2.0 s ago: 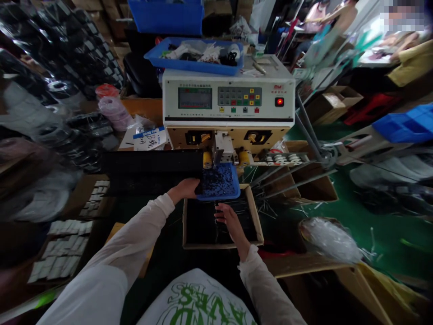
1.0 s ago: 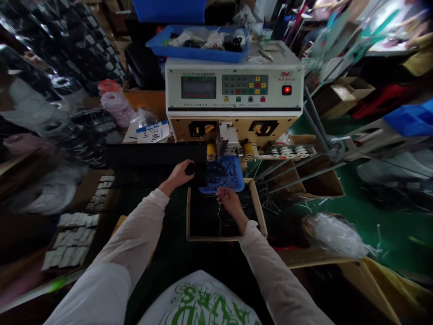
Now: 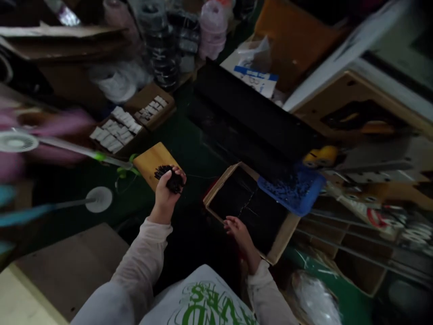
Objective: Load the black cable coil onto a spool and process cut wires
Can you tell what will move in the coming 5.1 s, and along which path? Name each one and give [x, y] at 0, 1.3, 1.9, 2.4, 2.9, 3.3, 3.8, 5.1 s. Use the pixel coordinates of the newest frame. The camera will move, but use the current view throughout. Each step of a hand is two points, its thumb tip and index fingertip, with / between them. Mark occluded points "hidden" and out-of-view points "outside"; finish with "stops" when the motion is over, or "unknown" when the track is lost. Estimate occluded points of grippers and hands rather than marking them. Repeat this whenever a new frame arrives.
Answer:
bundle of short black cut wires: [172, 180] hidden hidden [140, 168] [152, 149] [200, 182] hidden outside
right hand: [227, 220]/[226, 218] [209, 170]/[210, 170] unknown

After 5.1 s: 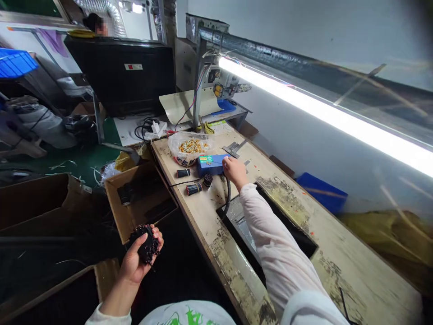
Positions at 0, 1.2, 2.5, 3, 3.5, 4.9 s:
bundle of short black cut wires: [144, 245] [195, 207] [201, 207] [204, 203] [205, 201] [204, 209]
left hand: [148, 236]/[150, 227] [199, 201]/[199, 198] [207, 203]/[211, 205] [209, 198]/[207, 200] [212, 203]/[198, 193] [210, 209]/[215, 204]
right hand: [224, 166]/[222, 165] [216, 233]/[217, 240] [199, 221]/[199, 215] [201, 216]/[198, 211] [200, 209]/[200, 210] [203, 223]/[201, 220]

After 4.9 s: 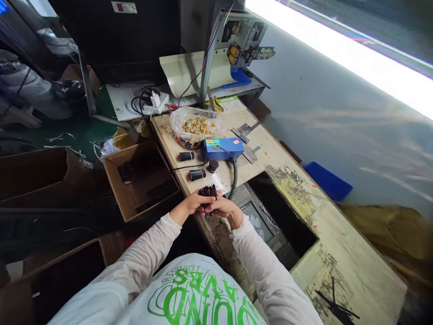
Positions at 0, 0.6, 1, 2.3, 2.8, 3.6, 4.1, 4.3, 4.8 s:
bundle of short black cut wires: [208, 197] [206, 198] [206, 197] [204, 196] [205, 195] [201, 192] [205, 195] stops
left hand: [215, 199]/[220, 192] [214, 198]/[215, 183] [209, 192]/[213, 181] [206, 190]/[207, 183] [210, 191]/[210, 186] [203, 185]/[201, 179] [208, 189]/[208, 183] stops
right hand: [206, 211]/[204, 208] [204, 210]/[202, 205] [199, 201]/[201, 202] [215, 186]/[218, 198] [209, 186]/[212, 187] [212, 206]/[213, 208] [222, 194]/[221, 191] [217, 192]/[214, 189] [223, 192]/[217, 187]

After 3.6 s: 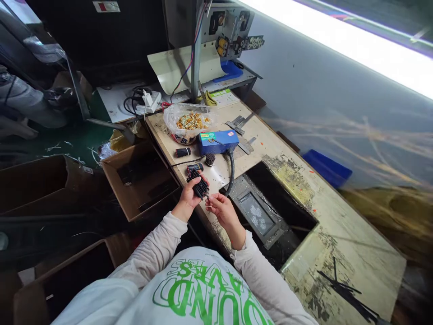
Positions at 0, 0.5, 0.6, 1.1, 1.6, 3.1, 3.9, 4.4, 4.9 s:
bundle of short black cut wires: [199, 185] [204, 188] [204, 189] [203, 187] [209, 184] [208, 188] stops
left hand: [200, 178]/[199, 173] [206, 182]/[205, 177] [206, 182]/[205, 177] [206, 181]/[204, 177] [220, 186]/[212, 175] [215, 191]/[212, 179] [214, 193]/[211, 174] [215, 193]/[210, 174] [215, 192]/[209, 171]
right hand: [210, 197]/[212, 200] [219, 185]/[219, 183] [214, 184]/[211, 182] [221, 183]/[215, 180] [221, 180]/[213, 179] [207, 198]/[212, 178] [213, 200]/[208, 180] [213, 199]/[204, 183] [212, 200]/[202, 184]

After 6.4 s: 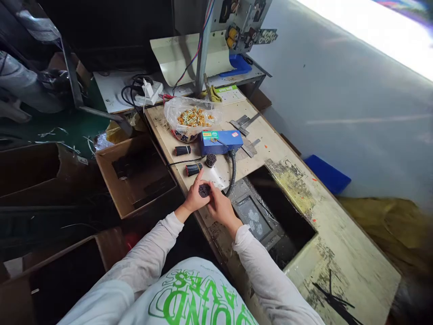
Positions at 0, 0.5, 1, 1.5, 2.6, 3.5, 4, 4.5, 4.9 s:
bundle of short black cut wires: [204, 190] [201, 187] [207, 191] [212, 192] [214, 195] [214, 194] [210, 190] [209, 189] [204, 187]
right hand: [210, 204]/[208, 182] [214, 196]/[217, 178] [205, 207]/[199, 190] [208, 207]/[204, 194] [204, 209]/[205, 200] [203, 211]/[203, 205] [202, 210]/[203, 207] unknown

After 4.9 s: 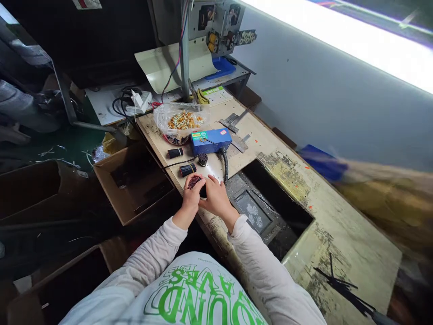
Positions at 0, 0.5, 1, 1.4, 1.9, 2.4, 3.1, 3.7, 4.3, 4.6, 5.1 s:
bundle of short black cut wires: [198, 185] [199, 185] [201, 184] [204, 191] [201, 194] [199, 183] [200, 189] stops
left hand: [204, 179]/[199, 177] [205, 178]/[200, 177] [213, 184]/[200, 178] [210, 194]/[207, 172] [208, 192]/[210, 177] [206, 185]/[201, 170] [205, 191]/[201, 173] [205, 191]/[202, 174] [206, 190]/[199, 173] stops
right hand: [198, 199]/[199, 179] [202, 194]/[202, 182] [201, 194]/[198, 186] [202, 206]/[200, 200] [199, 208]/[197, 204] [198, 195]/[205, 177] [202, 200]/[204, 177] [205, 199]/[203, 177] [202, 203]/[199, 178] [201, 203]/[196, 180] [201, 203]/[193, 182]

